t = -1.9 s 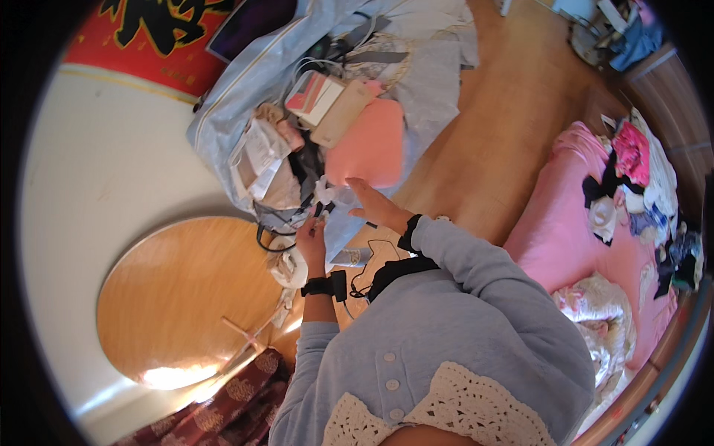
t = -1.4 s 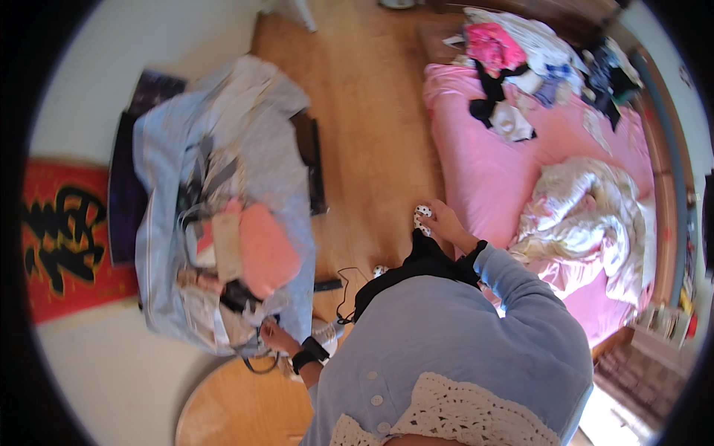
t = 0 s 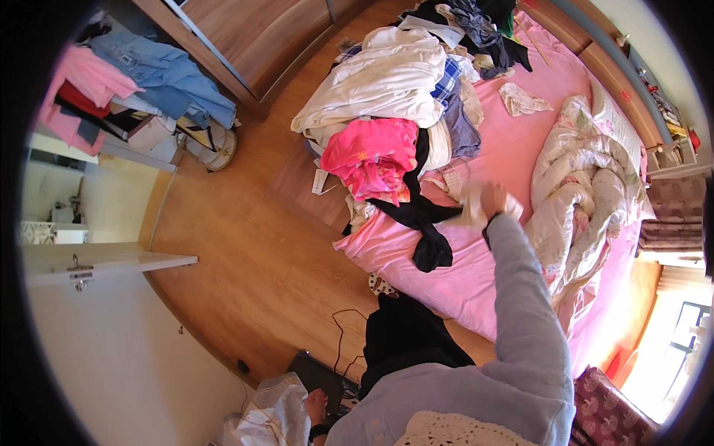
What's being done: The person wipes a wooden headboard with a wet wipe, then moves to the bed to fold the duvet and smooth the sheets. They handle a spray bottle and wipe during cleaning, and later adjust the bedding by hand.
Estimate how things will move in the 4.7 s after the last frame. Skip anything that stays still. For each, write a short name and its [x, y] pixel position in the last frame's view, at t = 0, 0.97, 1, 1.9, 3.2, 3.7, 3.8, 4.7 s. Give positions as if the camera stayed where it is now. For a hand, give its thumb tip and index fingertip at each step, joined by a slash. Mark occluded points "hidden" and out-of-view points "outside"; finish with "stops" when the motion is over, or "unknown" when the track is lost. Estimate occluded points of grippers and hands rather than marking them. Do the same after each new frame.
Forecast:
floral duvet with pink underside: [580, 201] [580, 201] [580, 201] [580, 201] [580, 201] [580, 201] [580, 201] [564, 240]
black leggings: [422, 214] [422, 214] [422, 214] [442, 182] [370, 180] [370, 156] stops
small cream garment: [473, 207] [429, 81] stops
left hand: [319, 391]/[321, 389] [339, 405]/[343, 406] [340, 405]/[345, 407] [336, 401]/[338, 402] [375, 132]/[385, 137] [396, 174]/[385, 140] [405, 266]/[415, 235] [436, 304]/[424, 297]
right hand: [485, 190]/[486, 190] [382, 151]/[379, 132] [385, 149]/[379, 131] [431, 190]/[431, 187] [375, 315]/[382, 295] [433, 229]/[419, 224] [431, 228]/[404, 224] [537, 318]/[546, 317]

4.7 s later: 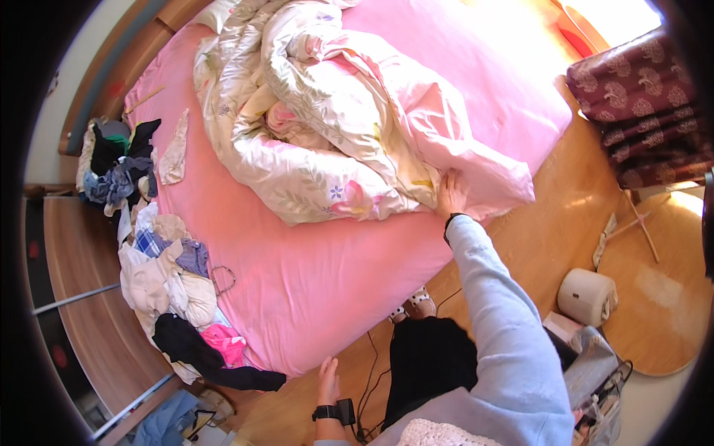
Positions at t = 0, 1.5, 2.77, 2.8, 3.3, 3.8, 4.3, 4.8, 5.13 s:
floral duvet with pink underside: [340, 117] [371, 137] [324, 181] [318, 180] [265, 231] [341, 130] [397, 76] [394, 46] [477, 92]
left hand: [333, 360]/[331, 357] [448, 445]/[435, 424] unknown
right hand: [439, 192]/[445, 175] [492, 72]/[474, 59] [491, 141]/[455, 172] [482, 141]/[448, 175] outside [506, 245]/[481, 181] [428, 186]/[402, 140] unknown

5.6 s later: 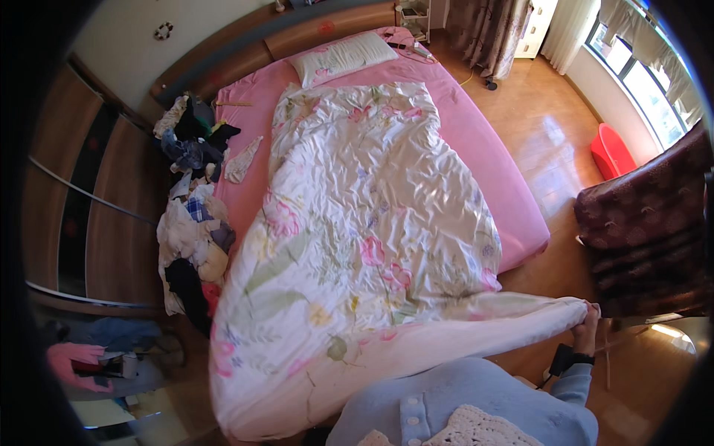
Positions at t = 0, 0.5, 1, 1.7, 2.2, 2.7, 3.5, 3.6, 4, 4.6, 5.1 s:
floral duvet with pink underside: [363, 251] [323, 129] [333, 272] [419, 185] [446, 190] [382, 183] stops
left hand: [248, 372]/[262, 372] [69, 267]/[63, 261] [72, 324]/[55, 297] [371, 333]/[363, 328] [413, 342]/[417, 338] [487, 278]/[483, 278] [530, 209]/[529, 208] [522, 196]/[519, 197] [510, 150]/[508, 155] [511, 145]/[509, 152] [489, 99]/[487, 104]
right hand: [583, 298]/[583, 293] outside [662, 74]/[648, 59] [531, 212]/[531, 217] [560, 239]/[559, 241] [589, 248]/[587, 248] [585, 153]/[583, 155] [578, 136]/[576, 138] [549, 93]/[547, 96] [472, 63]/[472, 67] [427, 72]/[429, 78]

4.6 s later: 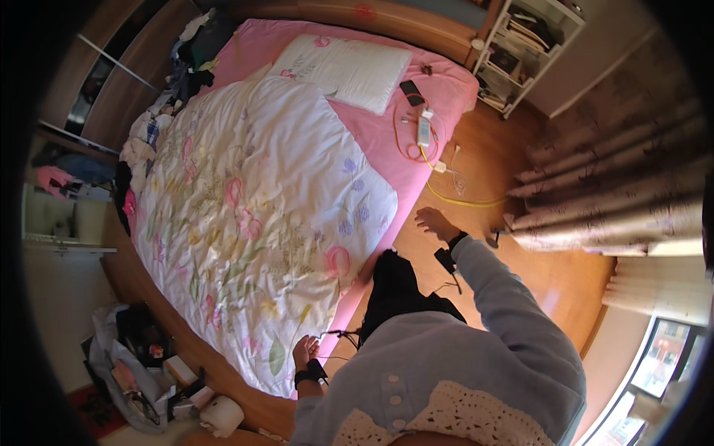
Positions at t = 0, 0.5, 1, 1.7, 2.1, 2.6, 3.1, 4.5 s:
floral duvet with pink underside: [257, 223] [257, 223] [264, 216] [272, 220] [283, 190] [317, 172] [323, 187] [312, 194]
white power strip: [424, 130] [424, 130] [424, 130] [424, 130] [424, 130] hidden hidden [494, 85]
left hand: [304, 336]/[306, 335] [315, 289]/[318, 287] [353, 205]/[327, 199] [319, 221]/[299, 221] [320, 231]/[308, 223] [355, 218]/[346, 214] [341, 218]/[337, 212] [371, 213]/[348, 210]
right hand: [417, 211]/[415, 214] [375, 159]/[376, 167] [329, 166]/[321, 165] [332, 157]/[333, 157] [354, 72]/[354, 71] [404, 8]/outside [444, 85]/[450, 87] [488, 88]/[502, 89]

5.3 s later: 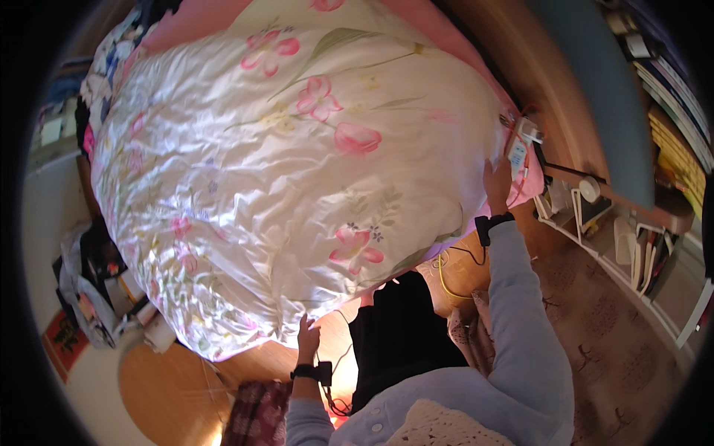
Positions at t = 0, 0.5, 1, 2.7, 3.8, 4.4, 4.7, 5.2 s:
floral duvet with pink underside: [290, 184] [277, 198] [271, 201] [199, 263] [251, 172] [261, 179] [268, 182] [257, 182]
left hand: [316, 328]/[305, 315] [315, 317]/[319, 321] [346, 296]/[328, 279] [365, 386]/[364, 384] [332, 380]/[330, 373] [316, 379]/[314, 369] [321, 379]/[319, 370] [324, 374]/[321, 365]
right hand: [486, 162]/[503, 154] [492, 171]/[488, 157] [534, 141]/[533, 136] [206, 257]/[207, 256] [446, 100]/[456, 81] [463, 168]/[464, 154] [495, 193]/[492, 175] [475, 226]/[476, 207]

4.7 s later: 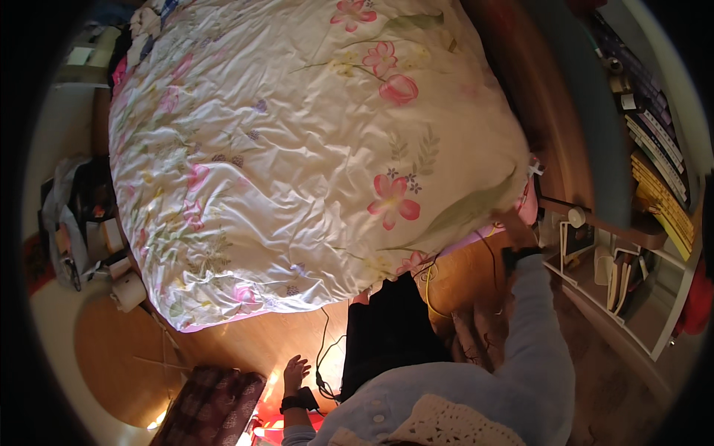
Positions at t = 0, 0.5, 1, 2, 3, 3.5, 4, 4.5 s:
floral duvet with pink underside: [307, 156] [307, 149] [310, 144] [300, 117] [318, 122] [333, 140] [348, 152] [334, 161]
white floral pillow: hidden hidden hidden [470, 114] [518, 101] [535, 123] stops
left hand: [300, 363]/[298, 354] [304, 359]/[302, 349] [314, 328]/[314, 316] [360, 286]/[353, 252] [416, 295]/[430, 261] [432, 289]/[445, 261] [364, 292]/[366, 269] [357, 296]/[347, 269]
right hand: [499, 208]/[498, 194] [483, 226]/[485, 212] [488, 225]/[487, 211] [478, 71]/[477, 72] [484, 131]/[482, 134] [477, 267]/[468, 220] [524, 222]/[532, 212] [499, 237]/[503, 231]

